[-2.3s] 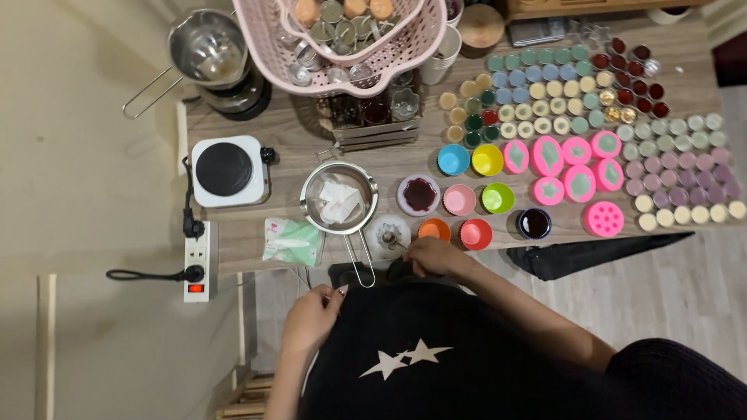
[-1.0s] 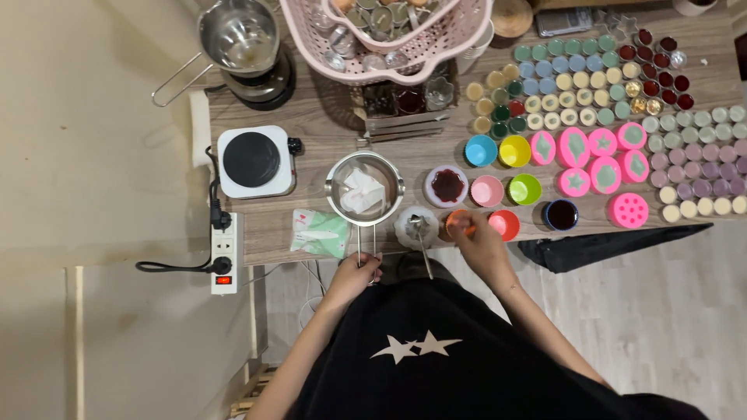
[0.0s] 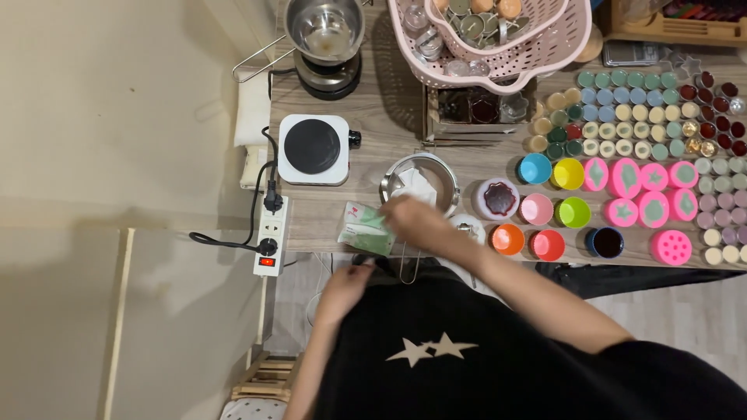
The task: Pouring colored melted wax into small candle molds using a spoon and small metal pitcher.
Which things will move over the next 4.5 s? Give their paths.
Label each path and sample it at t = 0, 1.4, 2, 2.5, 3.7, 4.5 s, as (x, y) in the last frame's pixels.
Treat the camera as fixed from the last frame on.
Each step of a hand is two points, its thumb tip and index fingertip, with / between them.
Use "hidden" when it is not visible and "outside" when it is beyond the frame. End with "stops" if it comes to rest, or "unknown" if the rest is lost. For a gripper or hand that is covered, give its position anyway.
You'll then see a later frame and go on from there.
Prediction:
green plastic tissue packet: (366, 229) (342, 234) (364, 236) stops
white paper tissue: hidden (365, 194) (374, 213) (375, 219) (373, 259) (396, 224)
left hand: (371, 263)/(365, 274) (319, 234)/(333, 232) (351, 218)/(354, 209) (361, 215)/(368, 212) (324, 238)/(338, 236) (304, 236)/(321, 245)
right hand: (387, 224)/(382, 217) (383, 199)/(373, 190) (401, 213)/(382, 205) (396, 209)/(400, 186) (400, 247)/(395, 247) (405, 224)/(402, 215)

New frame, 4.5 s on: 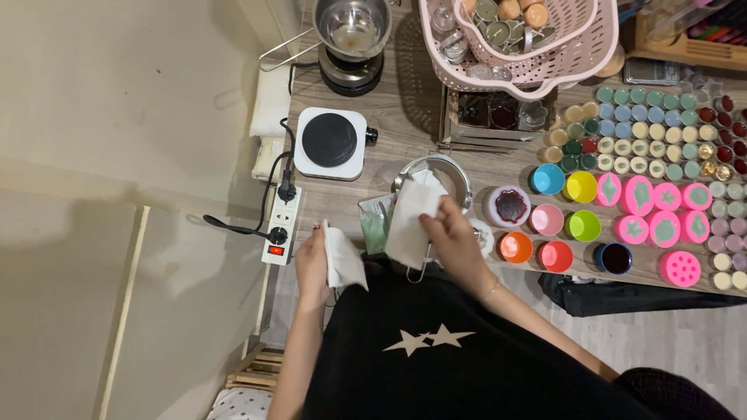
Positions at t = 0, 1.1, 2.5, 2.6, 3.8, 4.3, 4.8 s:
white paper tissue: (413, 219) (510, 186) (424, 188) (425, 188) (401, 179) (396, 170) (401, 191)
flat folded white tissue: (343, 258) (357, 236) (359, 229) stops
left hand: (318, 226)/(333, 238) (346, 243)/(339, 218) (431, 263)/(415, 269) (432, 255)/(434, 262) (404, 230)/(418, 261) (395, 230)/(406, 259) (396, 244)/(407, 266)
right hand: (423, 220)/(420, 212) (535, 185)/(526, 174) (433, 196)/(424, 188) (429, 208)/(416, 196) (399, 184)/(397, 188) (397, 174)/(390, 166) (409, 204)/(407, 198)

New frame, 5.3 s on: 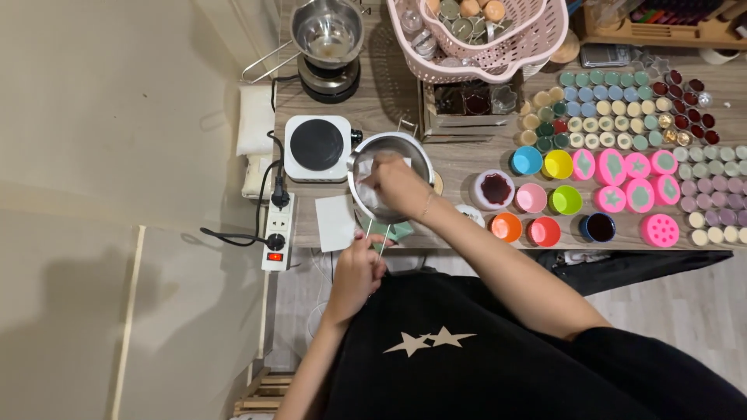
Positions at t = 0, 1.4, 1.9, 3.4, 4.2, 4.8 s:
steel melting pot with wire handle: (390, 175) (383, 175) (383, 174) (404, 185) (408, 185) (394, 165)
white paper tissue: (371, 175) (364, 169) (369, 189) (390, 194) (385, 194) (582, 158)
left hand: (358, 233)/(387, 258) (361, 237)/(372, 262) (358, 226)/(366, 260) (371, 231)/(377, 272) (385, 248)/(396, 278) (398, 251)/(400, 250)
right hand: (378, 187)/(362, 183) (378, 172)/(377, 162) (370, 192)/(371, 198) (394, 199)/(395, 205) (403, 196)/(403, 189) (576, 156)/(567, 146)

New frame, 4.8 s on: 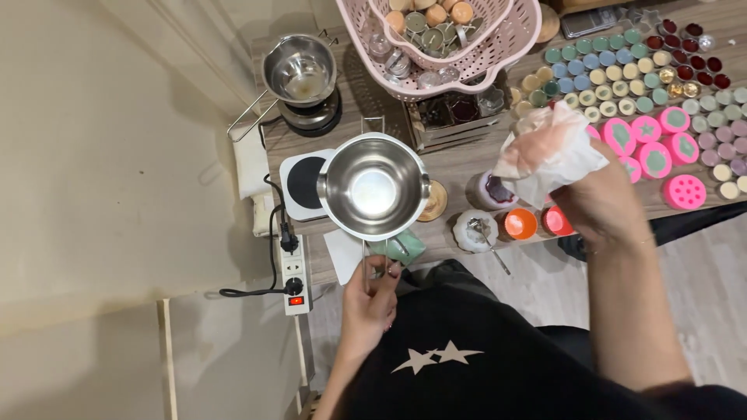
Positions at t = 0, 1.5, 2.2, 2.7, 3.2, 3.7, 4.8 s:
steel melting pot with wire handle: (373, 187) (315, 180) (310, 184) (307, 184) (311, 179) (317, 180) (326, 177)
white paper tissue: (546, 152) (313, 188) (316, 193) (302, 192) (314, 189) (310, 128) (469, 207)
left hand: (392, 270)/(395, 269) (311, 232)/(339, 232) (307, 235)/(338, 249) (308, 232)/(339, 246) (310, 231)/(339, 246) (310, 229)/(335, 249) (347, 266)/(361, 263)
right hand: (539, 151)/(530, 142) (331, 198)/(319, 196) (325, 197)/(320, 196) (303, 198)/(308, 195) (315, 206)/(320, 198) (324, 159)/(312, 157) (474, 196)/(464, 193)

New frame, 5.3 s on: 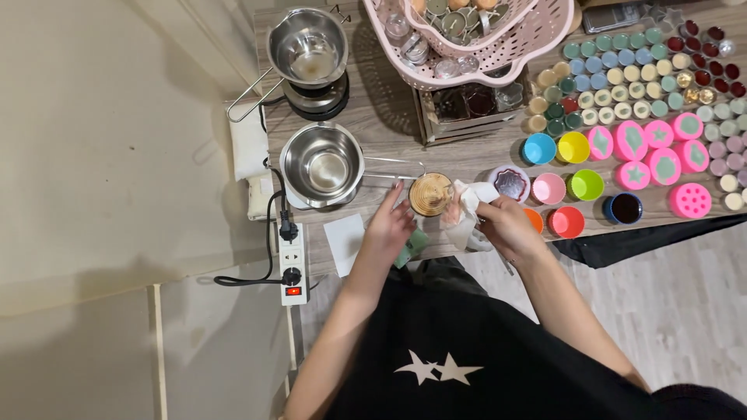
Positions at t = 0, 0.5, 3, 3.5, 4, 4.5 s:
green plastic tissue packet: (411, 245) (411, 245) (411, 245) (411, 245) (391, 231) (399, 230)
white paper tissue: (467, 210) (499, 204) hidden hidden hidden hidden
left hand: (396, 187)/(405, 185) (367, 222)/(379, 218) unknown
right hand: (472, 202)/(461, 200) (512, 195)/(500, 190) (614, 229)/(622, 227) (670, 280)/(638, 294) (428, 269)/(430, 250) (425, 252)/(420, 250)

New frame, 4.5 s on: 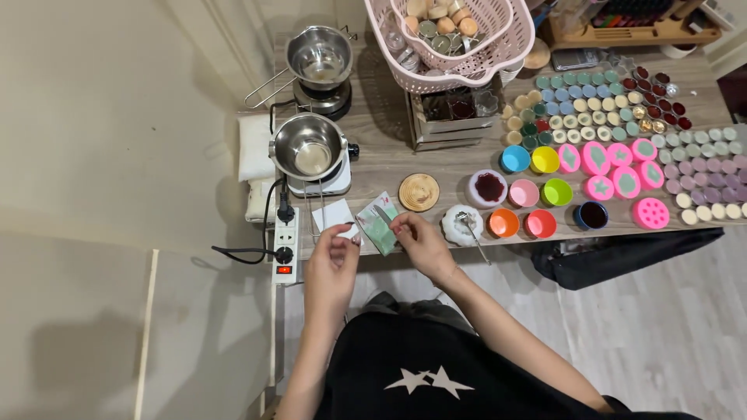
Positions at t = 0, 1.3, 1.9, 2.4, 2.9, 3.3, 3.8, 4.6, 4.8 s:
green plastic tissue packet: (379, 223) (437, 272) (631, 322) (612, 298) hidden hidden hidden hidden hidden
trash bin with black liner: (601, 259) (601, 259) (601, 259) (601, 259) (601, 259) (619, 262) (615, 261) (642, 270) (661, 272)
left hand: (355, 245)/(349, 229) (445, 244)/(450, 231) (716, 337)/(731, 318) (647, 287)/(638, 282) (557, 297)/(554, 292) (611, 260)/(610, 251) (614, 250)/(605, 248) (639, 245)/(631, 238) (664, 244)/(656, 233)
right hand: (396, 231)/(392, 229) (476, 268)/(470, 248) (690, 308)/(678, 302) (661, 283)/(654, 288) (617, 237)/(604, 238) (611, 251)/(595, 249) (579, 282)/(570, 283) (604, 312)/(597, 308) (623, 317)/(613, 312)

